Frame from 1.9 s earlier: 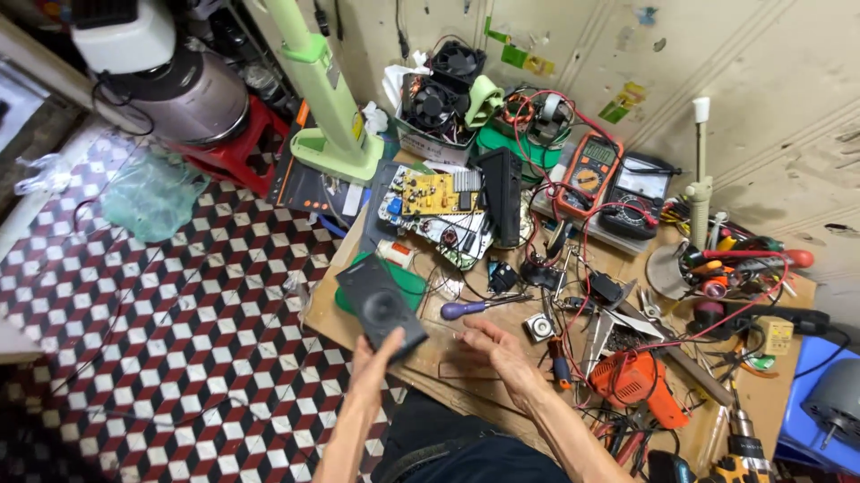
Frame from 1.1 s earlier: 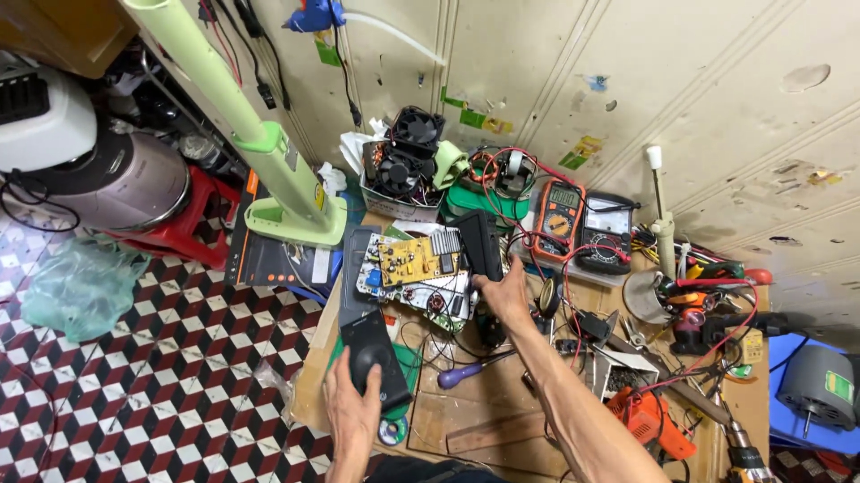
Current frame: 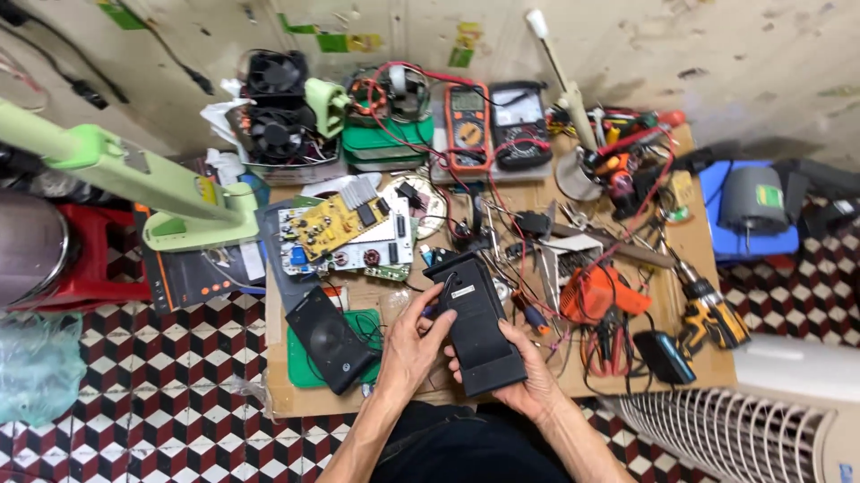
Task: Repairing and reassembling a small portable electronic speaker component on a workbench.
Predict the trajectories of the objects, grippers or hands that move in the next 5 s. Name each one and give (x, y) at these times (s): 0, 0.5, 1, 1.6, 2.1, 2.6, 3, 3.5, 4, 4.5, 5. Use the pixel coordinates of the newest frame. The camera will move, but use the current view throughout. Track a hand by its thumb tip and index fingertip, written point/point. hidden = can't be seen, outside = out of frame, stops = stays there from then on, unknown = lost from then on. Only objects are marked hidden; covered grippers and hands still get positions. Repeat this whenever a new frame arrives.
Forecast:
black speaker with control knobs: (476, 323) (494, 336) (501, 302) (500, 302) (489, 295) (488, 299) stops
left hand: (451, 317)/(442, 287) (448, 310)/(455, 295) (448, 322)/(449, 306) (479, 337)/(467, 310) (470, 329)/(459, 314) stops
right hand: (506, 321)/(462, 325) (526, 332)/(480, 337) (567, 301)/(525, 300) (518, 257)/(513, 257) (497, 329)/(508, 281) (495, 332)/(508, 284) (496, 335)/(510, 286) stops

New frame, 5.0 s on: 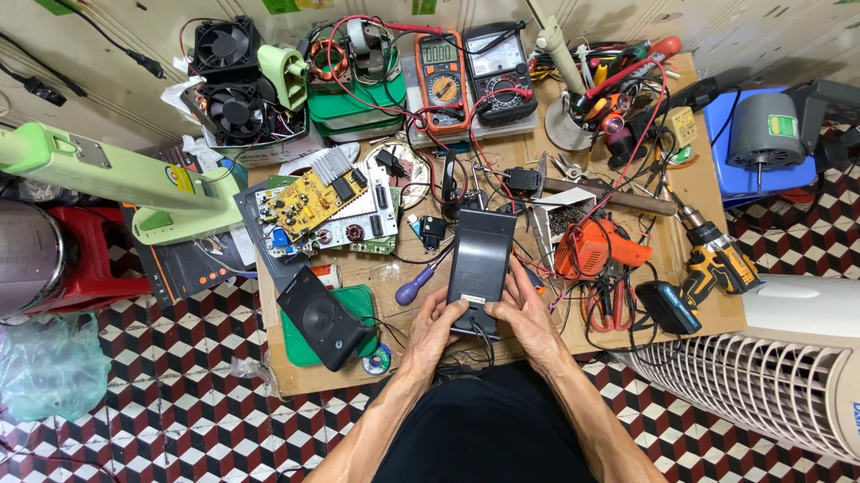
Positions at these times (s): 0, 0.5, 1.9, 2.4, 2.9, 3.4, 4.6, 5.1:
black speaker with control knobs: (478, 271) (480, 271) (481, 272) (481, 272) (481, 272) (481, 273) (503, 268) (502, 271)
left hand: (461, 302)/(456, 289) (462, 302)/(455, 290) (463, 301)/(457, 291) (462, 301)/(458, 292) (462, 301)/(457, 292) (469, 304)/(455, 289) (496, 336)/(454, 271) (491, 336)/(455, 272)
right hand: (490, 308)/(506, 253) (493, 300)/(507, 254) (496, 299)/(506, 256) (495, 299)/(507, 258) (495, 299)/(510, 259) (493, 297)/(507, 260) (516, 285)/(500, 259) (487, 286)/(501, 259)

